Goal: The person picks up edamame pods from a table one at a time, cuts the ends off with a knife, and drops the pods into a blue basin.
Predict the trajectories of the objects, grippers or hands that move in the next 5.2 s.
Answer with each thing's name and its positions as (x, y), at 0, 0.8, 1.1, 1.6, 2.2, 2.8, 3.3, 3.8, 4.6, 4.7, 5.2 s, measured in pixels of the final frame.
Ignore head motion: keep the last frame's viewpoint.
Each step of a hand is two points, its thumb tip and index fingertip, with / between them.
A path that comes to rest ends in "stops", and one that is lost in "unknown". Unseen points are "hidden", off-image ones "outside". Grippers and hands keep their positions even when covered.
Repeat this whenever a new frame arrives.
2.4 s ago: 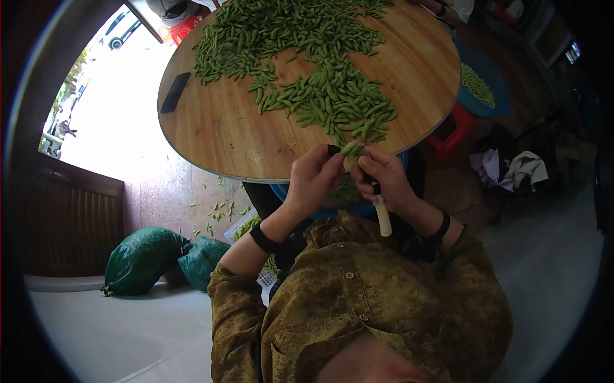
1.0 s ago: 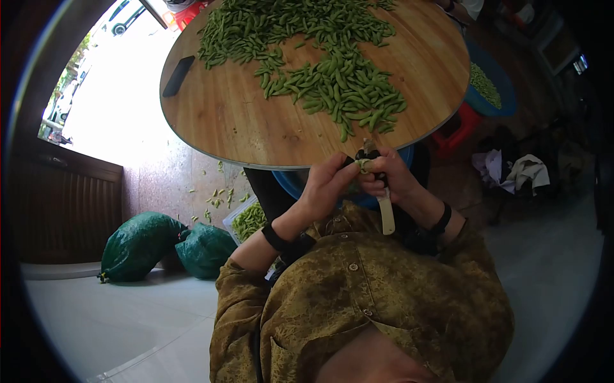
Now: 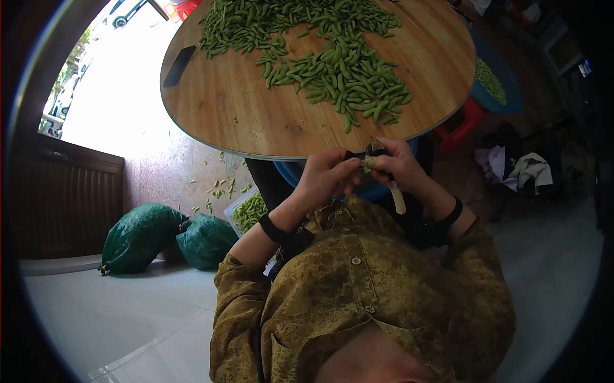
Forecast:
small knife with cream handle: (390, 182) (404, 181) (394, 173) (398, 177) (415, 173) (426, 170) (386, 177) (411, 177) (391, 183) stops
green edamame pod: (366, 164) (366, 163) (366, 167) (374, 158) (397, 144) (410, 136) hidden hidden hidden hidden hidden
green edamame pod: hidden hidden hidden hidden hidden hidden hidden hidden (344, 116) (355, 122) (361, 135)
left hand: (353, 160)/(354, 169) (346, 176)/(358, 163) (347, 172)/(357, 162) (344, 167)/(357, 157) (370, 107)/(371, 101) (363, 156)/(370, 147) (363, 162)/(369, 136) (372, 112)/(367, 101) (339, 122)/(334, 119) (348, 129)/(347, 128) (355, 140)/(358, 134)
right hand: (372, 162)/(371, 160) (383, 170)/(379, 163) (377, 170)/(372, 161) (382, 159)/(381, 154) (402, 151)/(402, 147) (420, 143)/(420, 140) (358, 177)/(351, 155) (405, 139)/(395, 135) (377, 150)/(365, 144) (374, 148)/(359, 142) (376, 150)/(357, 139)

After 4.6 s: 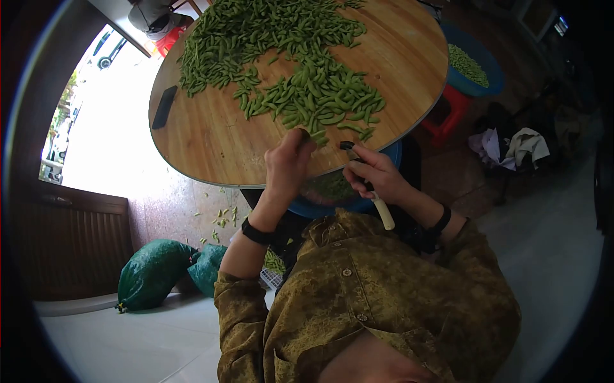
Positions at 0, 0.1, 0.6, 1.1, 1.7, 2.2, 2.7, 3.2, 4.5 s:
small knife with cream handle: (372, 193) (368, 194) (368, 197) (373, 200) (377, 202) (375, 190) (375, 198) (370, 198) (396, 188)
green edamame pod: (316, 137) (327, 140) (334, 152) (336, 159) (337, 159) (339, 168) (342, 176) (344, 184) hidden
left hand: (313, 143)/(307, 142) (321, 149)/(320, 148) (329, 158)/(331, 153) (324, 166)/(328, 160) (333, 171)/(326, 166) (331, 172)/(335, 179) (348, 181)/(339, 173) (341, 186)/(338, 174) (358, 136)/(358, 122)
right hand: (353, 164)/(341, 160) (348, 163)/(334, 159) (349, 165)/(330, 157) (352, 168)/(333, 165) (353, 168)/(342, 168) (350, 160)/(347, 164) (351, 168)/(352, 175) (349, 177)/(350, 179) (381, 153)/(373, 153)

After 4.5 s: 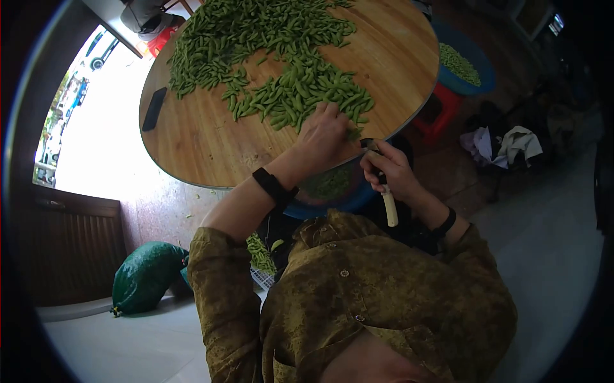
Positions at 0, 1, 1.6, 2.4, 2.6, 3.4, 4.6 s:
small knife with cream handle: (385, 189) (359, 195) (366, 199) (362, 198) (362, 196) (363, 204) (373, 193)
green edamame pod: hidden (328, 150) (325, 155) (319, 155) (324, 164) (329, 179) (340, 179)
left hand: (346, 137)/(347, 123) (320, 158)/(321, 158) (323, 167)/(316, 160) (306, 159)/(313, 166) (313, 170)/(318, 177) (327, 186)/(321, 175) (327, 195)/(323, 187)
right hand: (370, 154)/(362, 154) (339, 167)/(323, 154) (341, 162)/(329, 161) (339, 165)/(330, 167) (337, 168)/(333, 170) (334, 172)/(339, 181) (351, 168)/(350, 169)

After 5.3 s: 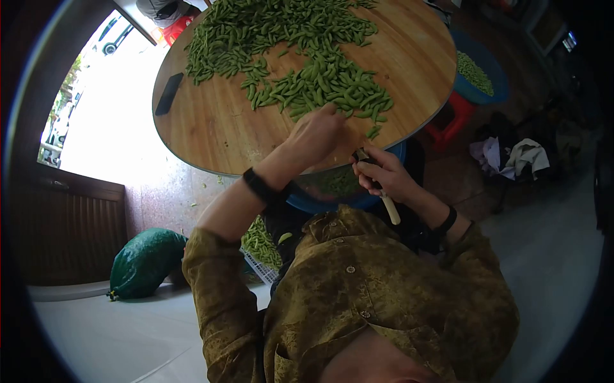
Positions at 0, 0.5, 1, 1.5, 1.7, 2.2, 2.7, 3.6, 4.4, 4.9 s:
green edamame pod: hidden hidden (351, 138) (350, 145) (352, 148) (346, 148) (346, 159) (346, 174) (358, 175) (325, 194)
left hand: (331, 132)/(336, 126) (343, 115)/(339, 105) (349, 149)/(343, 150) (344, 155)/(343, 149) (338, 157)/(341, 154) (342, 163)/(335, 154) (337, 164)/(340, 167) (345, 159)/(342, 157) (348, 192)/(353, 182) (315, 202)/(313, 198)
right hand: (360, 167)/(353, 164) (370, 147)/(369, 150) (366, 158)/(349, 148) (365, 160)/(346, 147) (367, 163)/(346, 154) (362, 159)/(348, 153) (360, 155)/(357, 157) (355, 157)/(353, 164) (363, 168)/(367, 169) (353, 180)/(346, 175)

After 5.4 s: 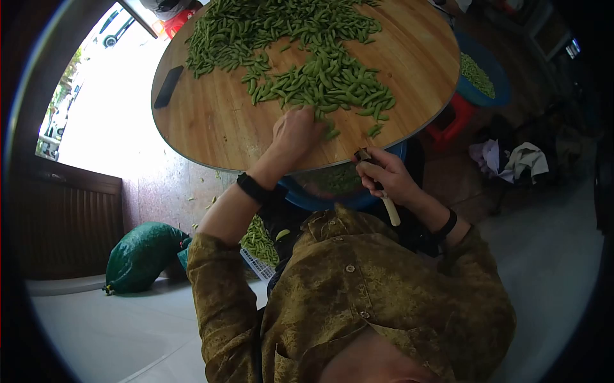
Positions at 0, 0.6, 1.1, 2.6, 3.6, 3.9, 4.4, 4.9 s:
small knife with cream handle: (381, 191) (371, 184) (369, 191) (374, 190) (372, 200) (394, 191) (378, 195) (387, 183)
green edamame pod: hidden (312, 125) (334, 143) (346, 172) (349, 176) (361, 177) hidden hidden
left hand: (320, 124)/(309, 120) (304, 129)/(304, 128) (326, 146)/(332, 142) (340, 173)/(338, 181) (337, 185)/(338, 171) (338, 188)/(337, 177) (277, 191)/(275, 187) (335, 111)/(329, 105)
right hand: (362, 166)/(354, 163) (353, 153)/(339, 141) (351, 164)/(331, 147) (351, 159)/(349, 164) (345, 184)/(346, 182) (367, 172)/(369, 172) (357, 172)/(347, 169) (371, 150)/(366, 154)

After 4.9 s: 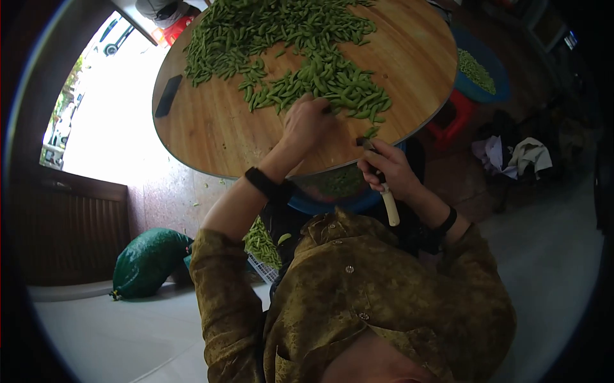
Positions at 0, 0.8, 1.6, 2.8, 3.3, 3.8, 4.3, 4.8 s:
small knife with cream handle: (384, 187) (372, 195) (378, 198) (354, 172) (349, 177) (348, 177) (364, 196) (360, 200)
green edamame pod: hidden (341, 151) (342, 154) (339, 178) (342, 187) hidden hidden hidden
left hand: (330, 115)/(324, 110) (337, 157)/(339, 150) (336, 164)/(330, 160) (329, 181)/(325, 178) (330, 190)/(325, 179) (286, 166)/(283, 161) (301, 148)/(296, 144) (319, 162)/(318, 156)
right hand: (367, 154)/(361, 158) (356, 167)/(338, 149) (361, 163)/(347, 161) (348, 180)/(352, 168) (346, 190)/(346, 178) (346, 189)/(344, 179) (342, 171)/(334, 172) (341, 172)/(324, 169)

